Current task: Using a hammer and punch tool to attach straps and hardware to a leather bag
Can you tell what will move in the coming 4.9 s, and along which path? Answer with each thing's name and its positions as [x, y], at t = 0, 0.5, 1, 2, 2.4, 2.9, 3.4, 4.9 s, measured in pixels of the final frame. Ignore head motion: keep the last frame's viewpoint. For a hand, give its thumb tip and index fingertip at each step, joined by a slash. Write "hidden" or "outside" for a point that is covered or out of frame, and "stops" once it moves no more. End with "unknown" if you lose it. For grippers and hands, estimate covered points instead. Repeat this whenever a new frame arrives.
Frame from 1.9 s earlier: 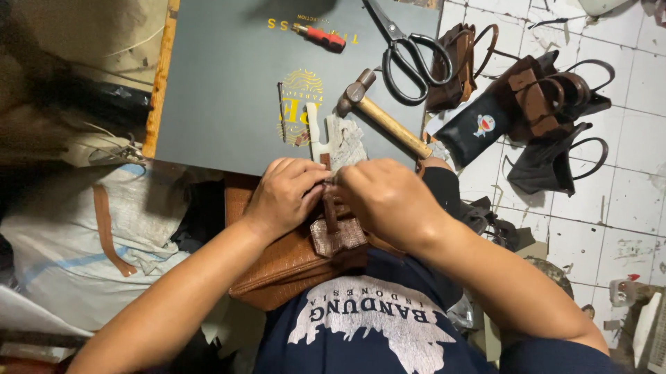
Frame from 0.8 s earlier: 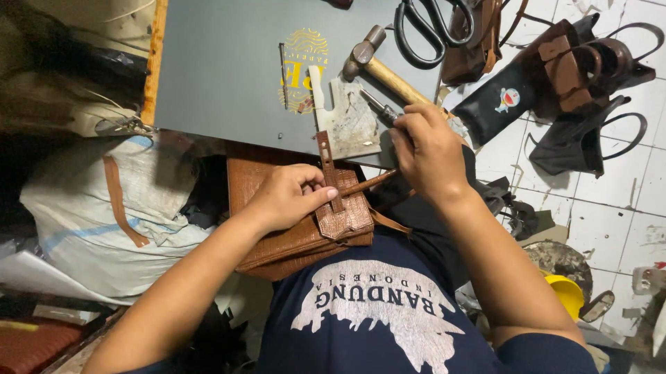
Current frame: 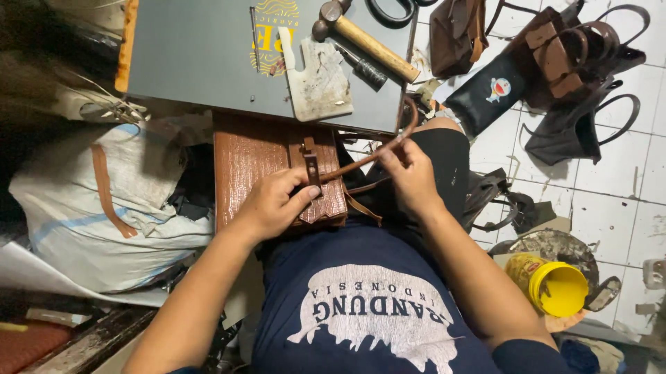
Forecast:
brown crocodile-pattern leather handbag: [279, 169] [283, 176] [249, 203] [158, 243] [101, 264] [262, 220] [245, 211] [287, 171]
left hand: [315, 189]/[315, 187] [260, 173]/[249, 158] [202, 219]/[208, 207] [85, 283]/[75, 240] [17, 203]/[43, 161] [271, 150]/[279, 141] [240, 150]/[238, 129] [263, 137]/[255, 152]
right hand: [380, 153]/[385, 143] [380, 165]/[407, 149] [350, 183]/[353, 165] [255, 216]/[210, 217] [226, 308]/[227, 293] [289, 279]/[304, 266] [284, 241]/[296, 231] [308, 164]/[317, 156]

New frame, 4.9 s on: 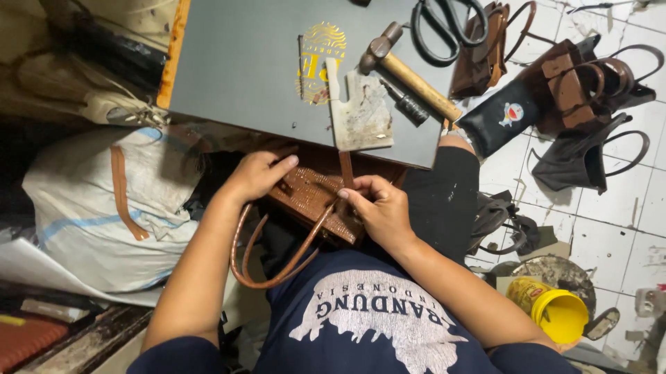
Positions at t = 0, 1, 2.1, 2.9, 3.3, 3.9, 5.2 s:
brown crocodile-pattern leather handbag: [317, 195] [332, 195] [336, 185] [359, 182] [351, 169] [358, 171] [361, 173]
thin metal hole punch: [301, 68] [301, 68] [301, 68] [301, 68] [301, 68] [302, 53] [338, 102]
left hand: [296, 161]/[283, 171] [297, 142]/[293, 150] [251, 169]/[260, 148] [268, 160]/[272, 143] [259, 122]/[251, 107] [299, 72]/[296, 82] [345, 107]/[350, 108]
right hand: [342, 193]/[350, 186] [356, 163]/[369, 154] [355, 179]/[363, 171] [366, 178]/[372, 163] [361, 172]/[366, 155] [366, 169]/[369, 154] [360, 165]/[365, 150]

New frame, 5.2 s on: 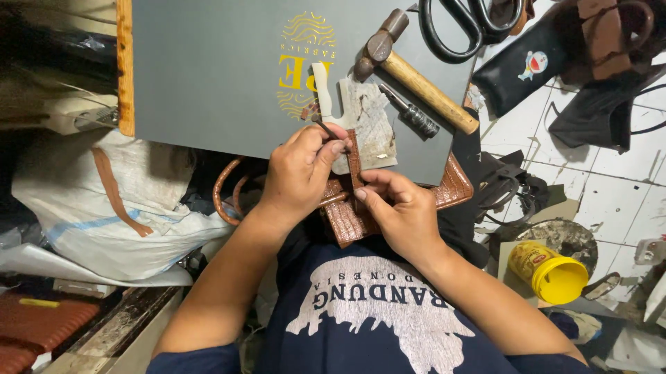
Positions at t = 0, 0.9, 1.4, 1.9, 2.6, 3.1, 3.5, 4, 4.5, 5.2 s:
brown crocodile-pattern leather handbag: [359, 206] [375, 209] stops
ball-peen hammer with wooden handle: [416, 84] [410, 80] [483, 94] [452, 180] [450, 188] [447, 189] [449, 184] [406, 190] [399, 192] [400, 190]
thin metal hole punch: [329, 131] [332, 132] [334, 131] [348, 150] [341, 137] [350, 144] [358, 152] [348, 148] [315, 135] [327, 140]
left hand: [337, 139]/[343, 137] [341, 145]/[342, 141] [345, 141]/[340, 148] [352, 153]/[352, 145] [346, 148]/[347, 147] [348, 153]/[353, 146] [348, 157]/[357, 149] [349, 155]/[354, 147] [328, 143]/[335, 140] [339, 147]/[344, 145]
right hand: [359, 191]/[363, 173] [415, 95]/[426, 85] [452, 141]/[468, 124] [451, 208]/[470, 169] [448, 219]/[474, 185] [446, 220]/[474, 186] [454, 225]/[475, 198] [420, 216]/[427, 187] [405, 216]/[408, 187] [406, 214]/[409, 183]

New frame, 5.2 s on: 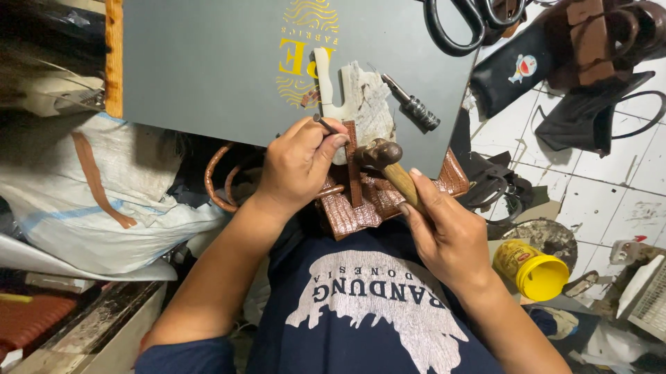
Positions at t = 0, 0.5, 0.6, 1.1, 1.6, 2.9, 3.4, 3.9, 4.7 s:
ball-peen hammer with wooden handle: [399, 180] [397, 179] [397, 178] [458, 193] [401, 180] [429, 169] [485, 214] [435, 150] [396, 167]
thin metal hole punch: [327, 126] [330, 127] [331, 127] [351, 145] [340, 137] [334, 127] [354, 143] [330, 129] [332, 139]
left hand: [339, 133]/[344, 132] [341, 135]/[344, 135] [342, 135]/[345, 135] [350, 145]/[355, 141] [348, 141]/[348, 138] [344, 136]/[349, 135] [345, 147]/[356, 139] [342, 139]/[340, 134] [344, 148]/[350, 145]
right hand: [404, 204]/[408, 172] [404, 203]/[408, 173] [404, 204]/[408, 174] [455, 225]/[474, 181] [410, 206]/[413, 177] [434, 201]/[446, 171] [460, 223]/[497, 199] [438, 182]/[452, 150] [409, 195]/[413, 167]

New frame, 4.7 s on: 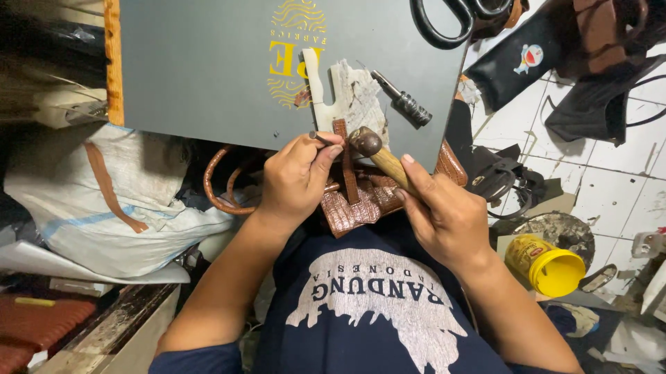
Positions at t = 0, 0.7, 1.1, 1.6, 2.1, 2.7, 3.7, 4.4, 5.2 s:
ball-peen hammer with wooden handle: [388, 164] [459, 171] [457, 173] [432, 184] [418, 184] [388, 186] stops
thin metal hole punch: [323, 139] [324, 139] [324, 140] [339, 156] [342, 159] [322, 134] [321, 144] [328, 148] [320, 143]
left hand: [335, 147]/[341, 144] [335, 145]/[336, 148] [336, 147]/[337, 149] [344, 152]/[350, 151] [340, 160]/[346, 151] [335, 141]/[333, 151] [332, 149]/[336, 148] [341, 152]/[344, 149] [335, 149]/[331, 147]
right hand: [402, 191]/[404, 163] [460, 200]/[478, 173] [457, 201]/[476, 174] [442, 214]/[452, 184] [423, 214]/[433, 183] [400, 211]/[400, 184] [400, 212]/[400, 184] [404, 213]/[405, 182] [398, 215]/[398, 187]

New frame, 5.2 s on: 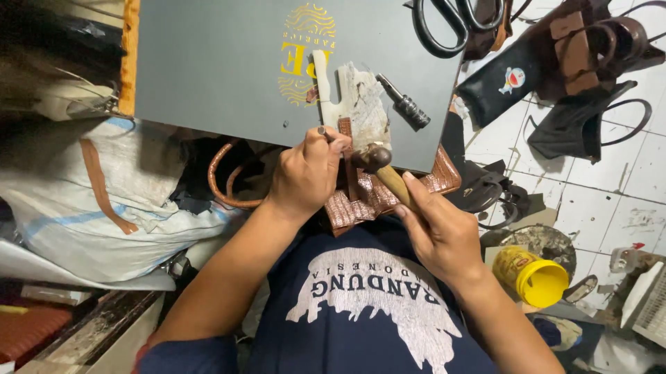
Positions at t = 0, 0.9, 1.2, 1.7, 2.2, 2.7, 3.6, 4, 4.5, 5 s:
ball-peen hammer with wooden handle: [390, 180] [395, 181] [395, 179] [404, 177] [393, 180] [392, 179] [391, 178] [474, 224] [392, 176] [391, 180]
thin metal hole punch: [327, 136] [333, 136] [334, 139] [330, 137] [325, 134] [329, 135] [332, 139] [346, 153] [341, 148] [318, 128]
left hand: [342, 142]/[337, 140] [345, 141]/[346, 143] [348, 143]/[350, 144] [351, 150]/[352, 146] [337, 142]/[340, 140] [340, 143]/[344, 140] [344, 143]/[347, 143] [350, 150]/[351, 148] [350, 150]/[354, 138] [335, 134]/[341, 135]
right hand: [399, 206]/[401, 179] [403, 206]/[407, 175] [406, 204]/[409, 173] [418, 208]/[419, 179] [400, 205]/[403, 175] [399, 203]/[402, 172] [398, 201]/[402, 171] [446, 230]/[454, 214] [402, 204]/[405, 173] [398, 204]/[401, 175]

